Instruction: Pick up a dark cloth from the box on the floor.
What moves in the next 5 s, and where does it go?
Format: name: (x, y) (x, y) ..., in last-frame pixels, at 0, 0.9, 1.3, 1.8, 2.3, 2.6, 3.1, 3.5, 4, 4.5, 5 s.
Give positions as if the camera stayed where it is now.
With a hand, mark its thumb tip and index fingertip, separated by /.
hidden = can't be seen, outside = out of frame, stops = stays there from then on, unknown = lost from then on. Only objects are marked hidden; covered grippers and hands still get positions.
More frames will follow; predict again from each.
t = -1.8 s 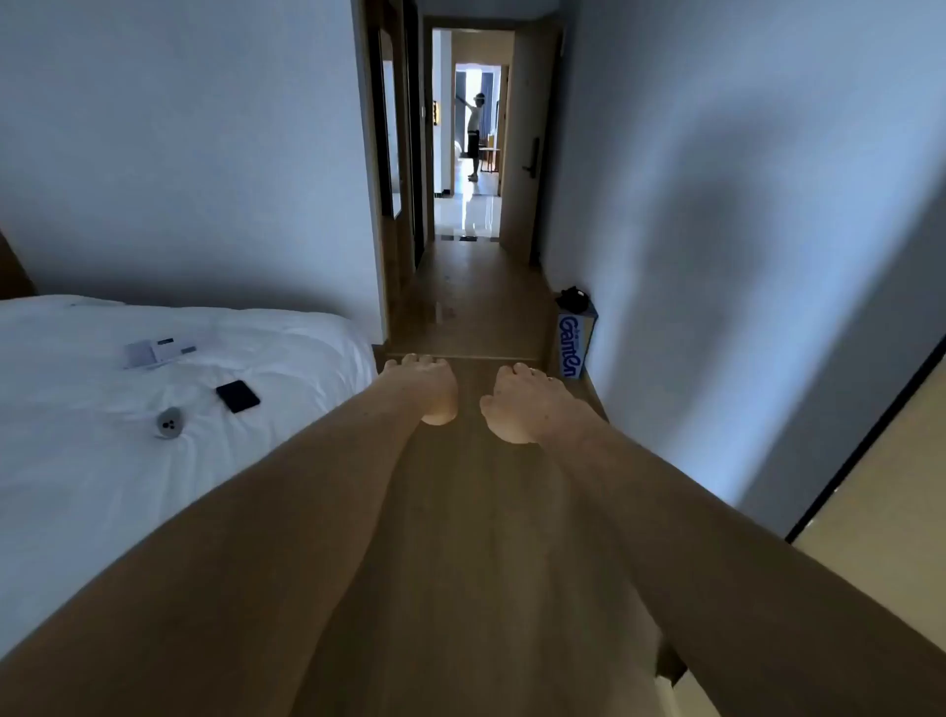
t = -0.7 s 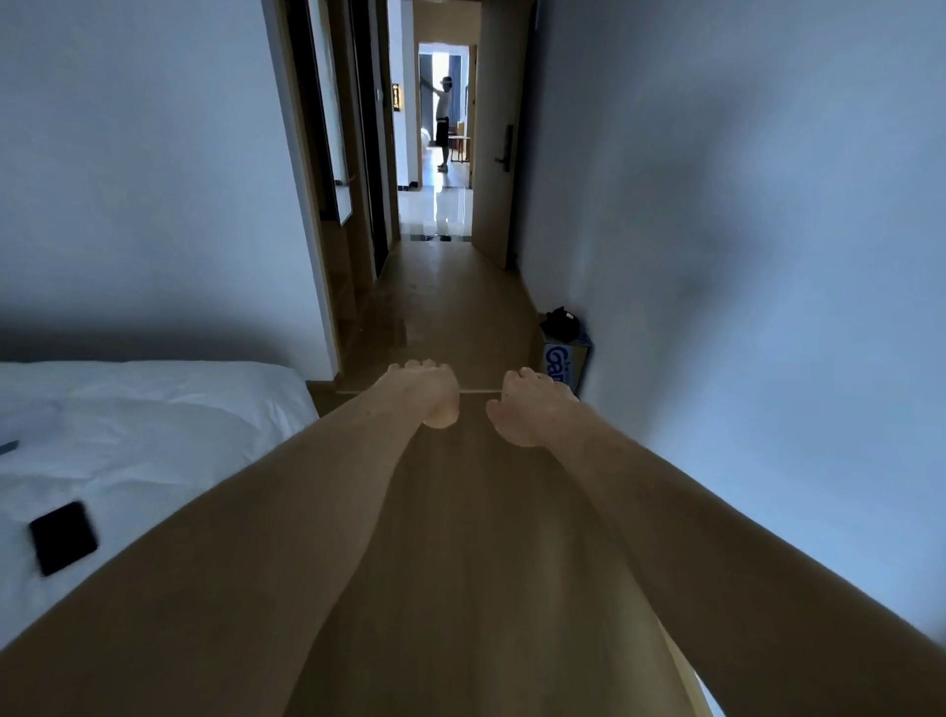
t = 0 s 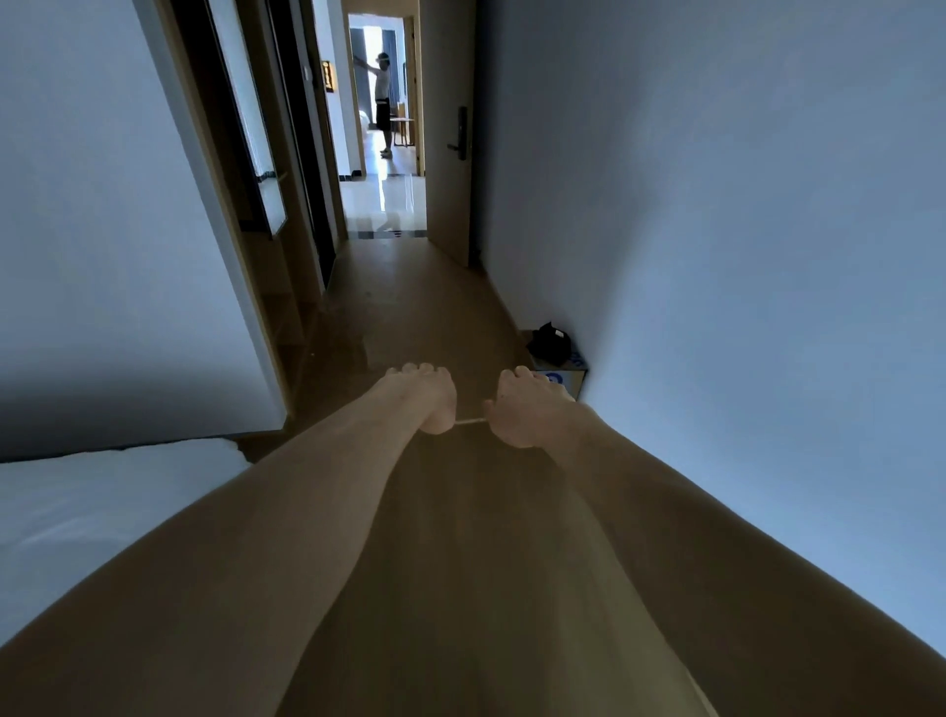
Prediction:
dark cloth with white tag: (550, 344) (550, 344) (550, 344) (550, 344) (550, 344) (550, 344) (550, 344) (550, 344) (549, 343) (545, 318) (519, 238)
left hand: (438, 408)/(435, 368) (518, 281)/(512, 266) (511, 254)/(508, 242) (526, 265)/(525, 255) (543, 277)/(543, 268) (543, 301)/(543, 289) (540, 334)/(547, 320) (541, 350)/(549, 333) (541, 351)/(549, 335) (536, 320)/(543, 311) (511, 242)/(514, 232)
right hand: (490, 403)/(504, 382) (537, 276)/(549, 275) (525, 251)/(537, 254) (541, 265)/(550, 267) (558, 275)/(566, 280) (550, 300)/(559, 302) (545, 332)/(556, 324) (543, 348)/(553, 333) (548, 352)/(555, 333) (547, 322)/(549, 312) (521, 237)/(521, 230)

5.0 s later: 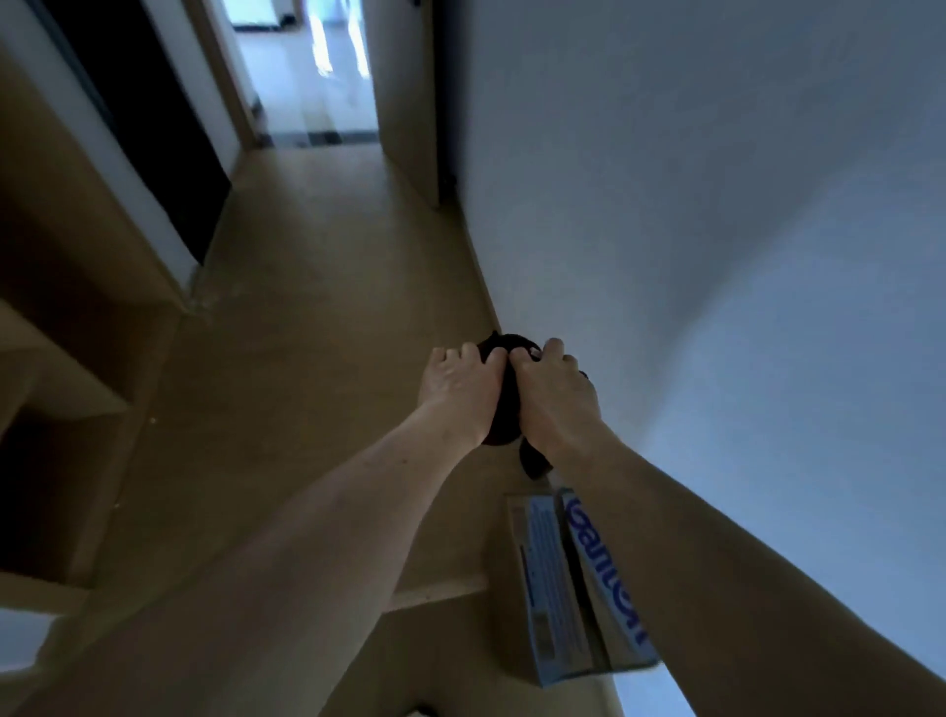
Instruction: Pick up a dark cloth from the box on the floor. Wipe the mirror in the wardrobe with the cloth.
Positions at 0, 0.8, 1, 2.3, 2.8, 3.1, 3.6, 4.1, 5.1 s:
dark cloth with white tag: (510, 392) outside outside outside outside outside outside outside outside
left hand: (483, 402)/(496, 353) outside outside outside outside unknown
right hand: (519, 390)/(518, 353) outside outside outside outside unknown

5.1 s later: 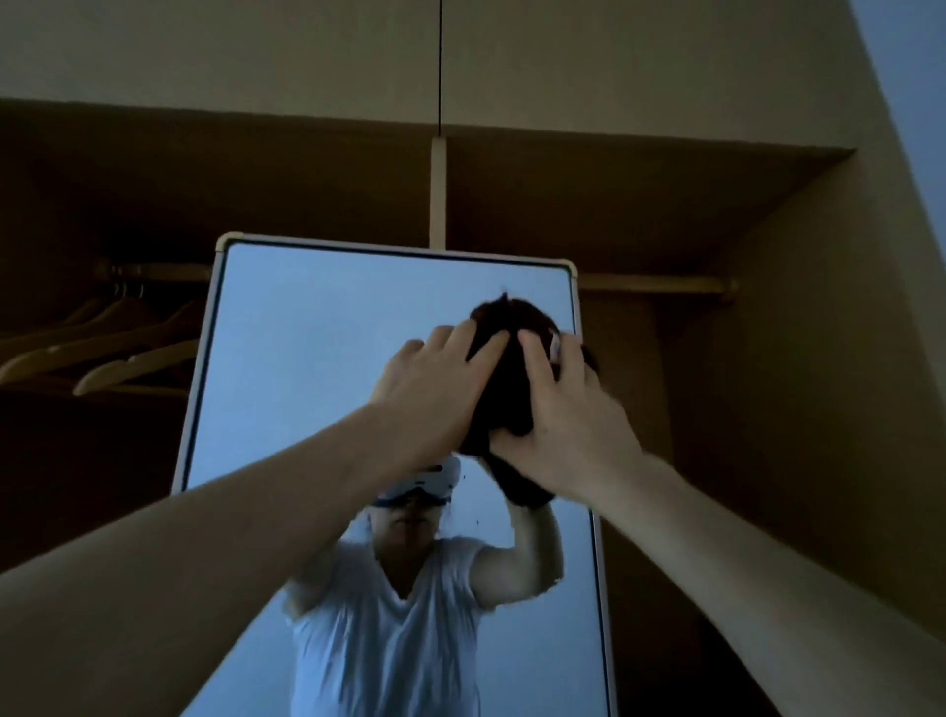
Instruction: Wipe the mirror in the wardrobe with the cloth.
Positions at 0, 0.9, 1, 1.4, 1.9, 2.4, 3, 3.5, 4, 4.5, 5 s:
dark cloth with white tag: (508, 387) (486, 466) (486, 437) (485, 364) (413, 320) (358, 411) (407, 366) (399, 351) (349, 316) (267, 318) (276, 429)
left hand: (480, 402)/(503, 314) (441, 483)/(460, 407) (450, 445)/(470, 371) (458, 364)/(472, 288) (389, 315)/(388, 242) (330, 430)/(326, 344) (378, 375)/(376, 282) (332, 304)/(302, 258) (225, 271)/(241, 298) (192, 266)/(247, 290) (193, 306)/(258, 362)
right hand: (482, 423)/(517, 323) (472, 484)/(507, 399) (475, 444)/(506, 359) (463, 373)/(499, 280) (405, 326)/(410, 239) (352, 432)/(347, 340) (410, 371)/(403, 299) (392, 353)/(404, 265) (341, 305)/(324, 225) (242, 322)/(213, 243) (277, 432)/(212, 377)

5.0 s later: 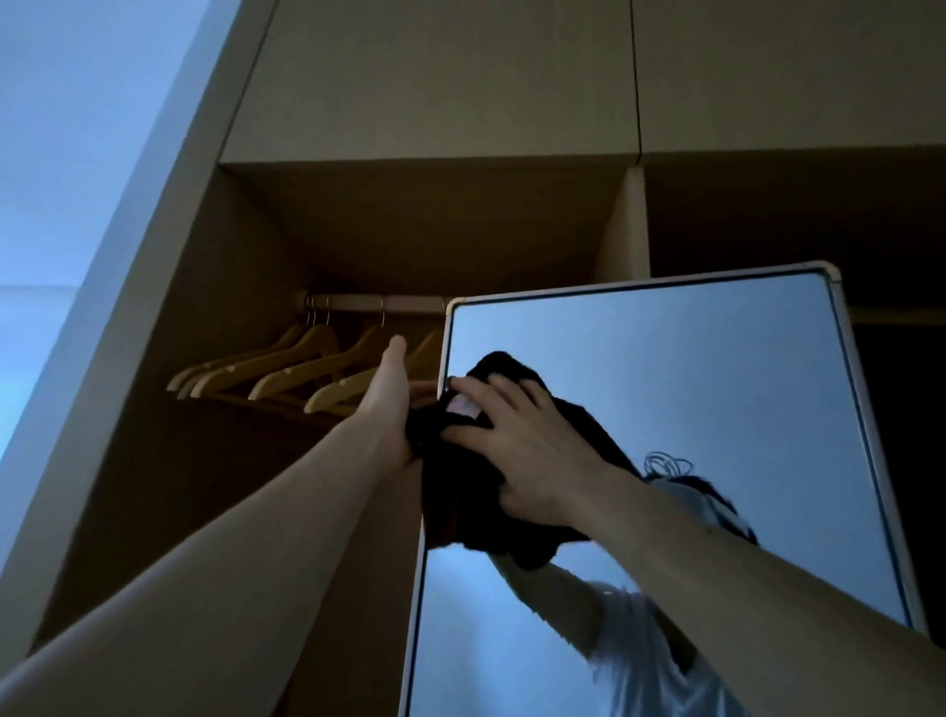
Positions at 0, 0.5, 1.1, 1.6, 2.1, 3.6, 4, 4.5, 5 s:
dark cloth with white tag: (488, 461) (471, 471) (482, 419) (580, 350) (678, 373) (785, 450) (785, 543) (764, 463) (725, 429)
left hand: (413, 337)/(459, 392) (414, 317)/(460, 381) (419, 313)/(451, 367) (435, 339)/(458, 373) (451, 324)/(435, 356) (754, 437)/(791, 332) (747, 532)/(777, 438) (739, 462)/(770, 363) (693, 428)/(718, 327)
right hand: (488, 465)/(432, 406) (440, 499)/(419, 405) (477, 426)/(438, 359) (567, 337)/(572, 260) (666, 359)/(664, 282) (777, 444)/(795, 343) (778, 549)/(805, 445) (760, 459)/(783, 369) (716, 419)/(734, 329)

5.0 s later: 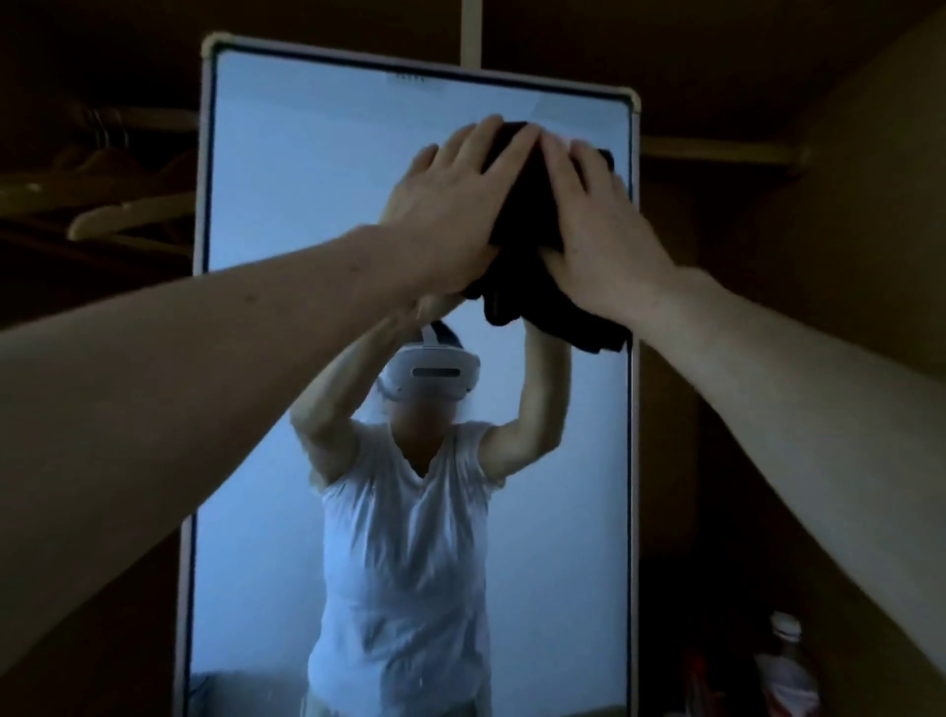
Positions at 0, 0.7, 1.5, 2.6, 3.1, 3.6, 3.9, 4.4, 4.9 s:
dark cloth with white tag: (532, 237) (486, 245) (466, 443) (589, 341) (572, 567) (580, 510) (578, 458) (521, 506) (455, 395)
left hand: (502, 237)/(530, 119) (454, 257)/(479, 134) (422, 445)/(442, 363) (560, 358)/(593, 240) (547, 540)/(578, 502) (560, 492)/(590, 442) (537, 441)/(572, 386) (490, 496)/(518, 429) (446, 444)/(435, 306)
right hand: (523, 225)/(545, 121) (489, 236)/(504, 136) (479, 456)/(482, 364) (589, 358)/(611, 246) (582, 611)/(602, 513) (585, 549)/(619, 456) (597, 458)/(605, 377) (520, 553)/(543, 438) (462, 385)/(441, 298)

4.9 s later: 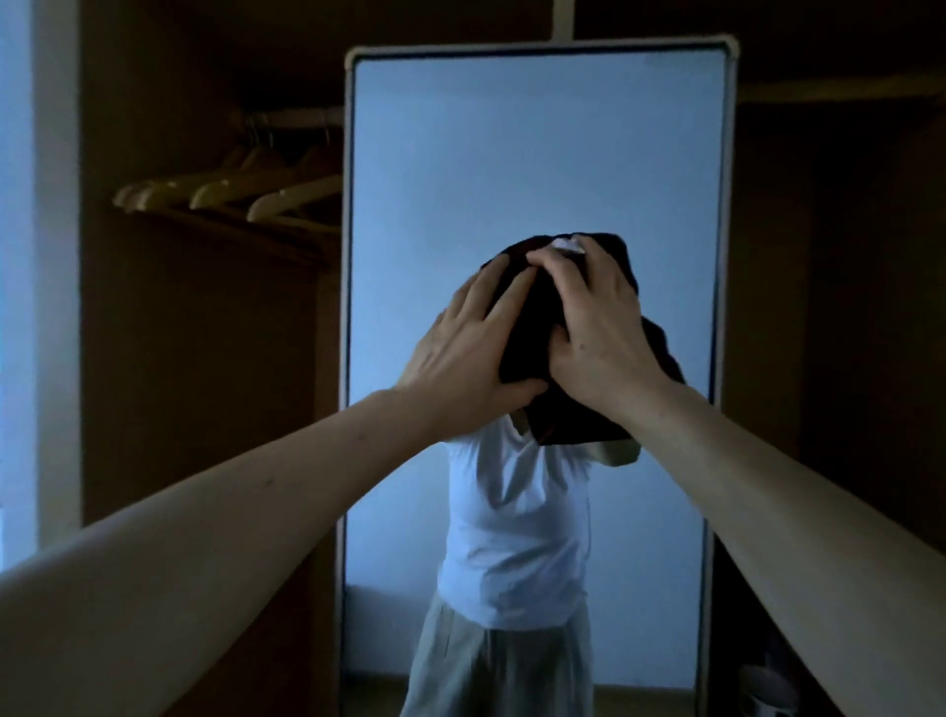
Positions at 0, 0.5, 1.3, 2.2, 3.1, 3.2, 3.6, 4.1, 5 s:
dark cloth with white tag: (547, 337) (508, 358) (416, 387) (422, 526) (489, 393) (490, 409) (533, 530) (535, 461) (574, 536)
left hand: (538, 379)/(531, 260) (346, 318)/(369, 342) (312, 338)/(370, 359) (341, 361)/(369, 382) (357, 373)/(359, 401) (358, 370)/(361, 395) (398, 402)/(366, 344) (524, 506)/(474, 382) (530, 513)/(533, 453)
right hand: (553, 327)/(536, 254) (451, 333)/(496, 260) (356, 395)/(344, 331) (382, 560)/(343, 511) (442, 402)/(434, 334) (446, 415)/(442, 342) (499, 496)/(484, 429) (494, 446)/(490, 349) (606, 525)/(593, 457)

